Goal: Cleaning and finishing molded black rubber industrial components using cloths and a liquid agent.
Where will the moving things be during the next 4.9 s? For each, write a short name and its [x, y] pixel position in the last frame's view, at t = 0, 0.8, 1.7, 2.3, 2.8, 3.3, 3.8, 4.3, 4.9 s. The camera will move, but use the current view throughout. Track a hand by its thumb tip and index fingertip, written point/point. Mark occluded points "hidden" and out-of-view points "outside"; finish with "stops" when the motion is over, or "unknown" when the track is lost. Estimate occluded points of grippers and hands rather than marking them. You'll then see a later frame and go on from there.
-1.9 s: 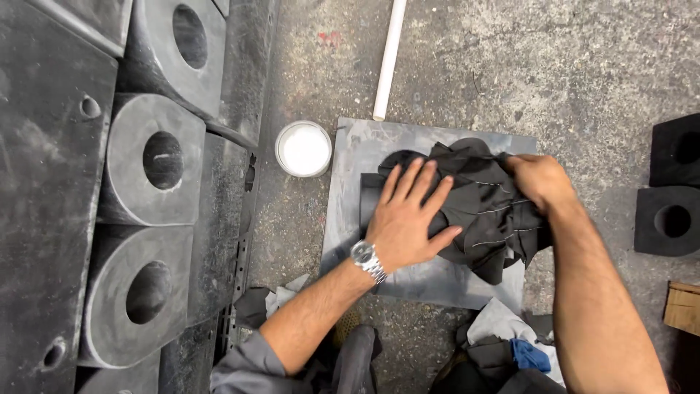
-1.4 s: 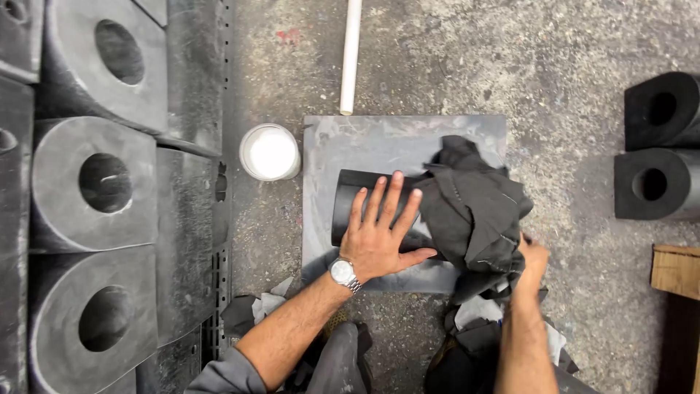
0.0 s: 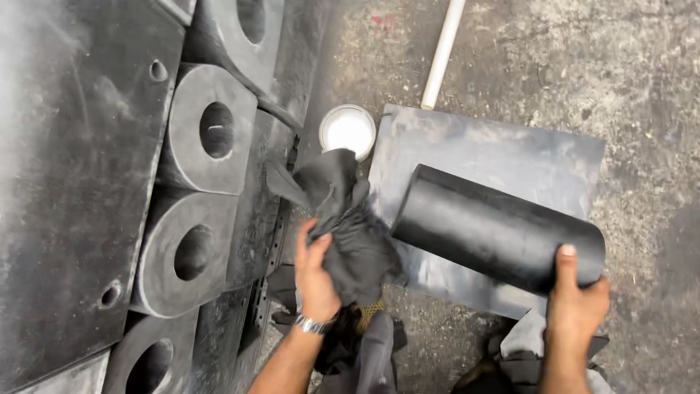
black rubber D-shaped fender: [498, 231] [522, 209] [487, 204] [499, 207] [495, 203] [501, 212] [504, 212] [504, 208] [481, 179]
dark stitched cloth: [341, 228] [400, 230] [414, 247] [414, 247] [414, 247] [391, 245] [358, 221] [405, 156] [412, 232]
clear plastic tub of white liquid: [347, 132] [347, 132] [341, 116] [649, 124] [650, 185] stops
left hand: [324, 234]/[319, 217] [387, 242]/[384, 225] [353, 143]/[335, 81] [617, 169]/outside [647, 167]/[686, 126] [396, 258]/[381, 227] [389, 256]/[381, 219] [396, 196]/[397, 190] [409, 249]/[400, 208]
right hand: [568, 247]/[581, 260] [610, 212]/[599, 217] [577, 208]/[570, 218] [572, 214]/[568, 225] [577, 210]/[572, 224] [590, 210]/[586, 218] [598, 214]/[586, 218] [610, 210]/[594, 216] [581, 226]/[558, 217]

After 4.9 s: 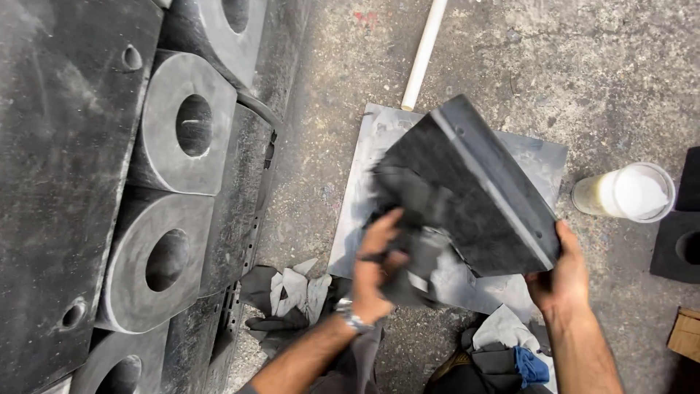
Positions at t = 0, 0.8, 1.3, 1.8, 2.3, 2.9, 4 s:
black rubber D-shaped fender: [470, 188] [489, 197] [482, 193] [473, 188] [471, 199] [431, 222] [424, 229]
dark stitched cloth: [413, 241] [434, 115] [504, 334] [369, 352] [346, 340] stops
bunch of light grey and charcoal rags: [284, 301] [284, 301] [284, 301] [284, 301] [298, 299] [290, 250] [478, 292]
left hand: [410, 258]/[402, 216] [428, 135]/[411, 106] [463, 332]/[479, 335] [382, 342]/[368, 341] [302, 298]/[279, 295] [223, 291]/[230, 279] [357, 168]/[343, 179]
right hand: [565, 234]/[543, 225] [558, 225]/[532, 220] [562, 223]/[530, 226] [539, 232]/[525, 225] [522, 258]/[514, 248] [464, 273]/[481, 260] [507, 265]/[487, 262]

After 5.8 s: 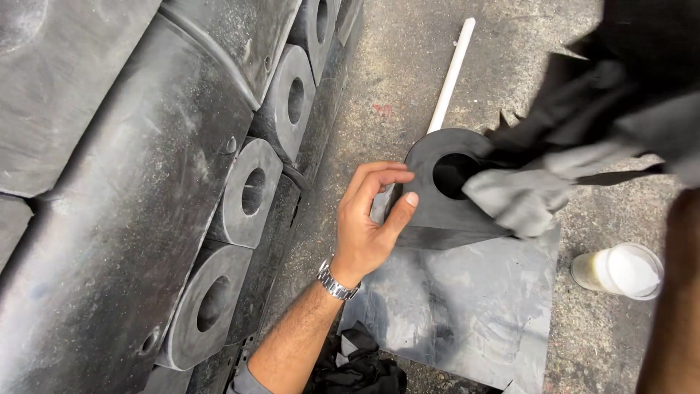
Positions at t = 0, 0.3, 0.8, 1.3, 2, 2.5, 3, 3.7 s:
black rubber D-shaped fender: [448, 192] [445, 223] [448, 208] [463, 220] [485, 240] [478, 281] [464, 255] [498, 294]
bunch of light grey and charcoal rags: [580, 137] [449, 184] [462, 181] [475, 151] [556, 88] [504, 229] [467, 207] [492, 239]
white plastic pipe: [453, 74] [453, 74] [453, 74] [454, 55] hidden hidden hidden outside
left hand: [415, 197]/[408, 177] [421, 208]/[411, 169] [432, 206]/[438, 178] [446, 204]/[454, 176] [514, 13]/outside [456, 268]/[473, 236] [462, 256]/[454, 230] [550, 166]/[540, 55]
right hand: [653, 135]/[671, 99] [484, 222]/[474, 181] [511, 153]/[505, 155] [417, 143]/[434, 143] outside outside outside [532, 95]/[544, 112]

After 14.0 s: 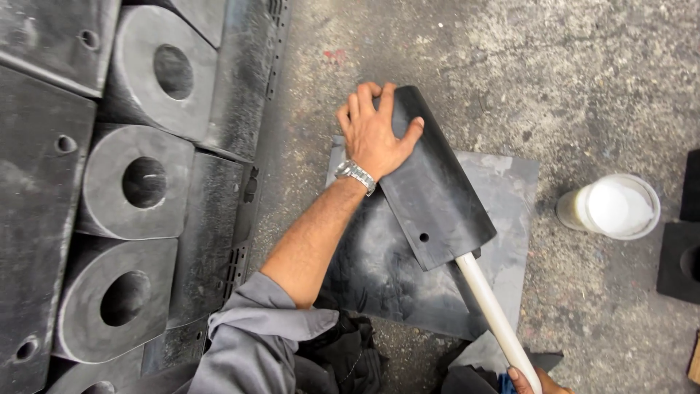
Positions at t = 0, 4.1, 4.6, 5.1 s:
black rubber D-shaped fender: [429, 181] hidden hidden [504, 185]
bunch of light grey and charcoal rags: hidden [374, 61] [386, 24] [341, 55]
left hand: [419, 122]/[390, 84] [408, 182]/[415, 157] [354, 31]/[353, 5] [320, 30]/[324, 16]

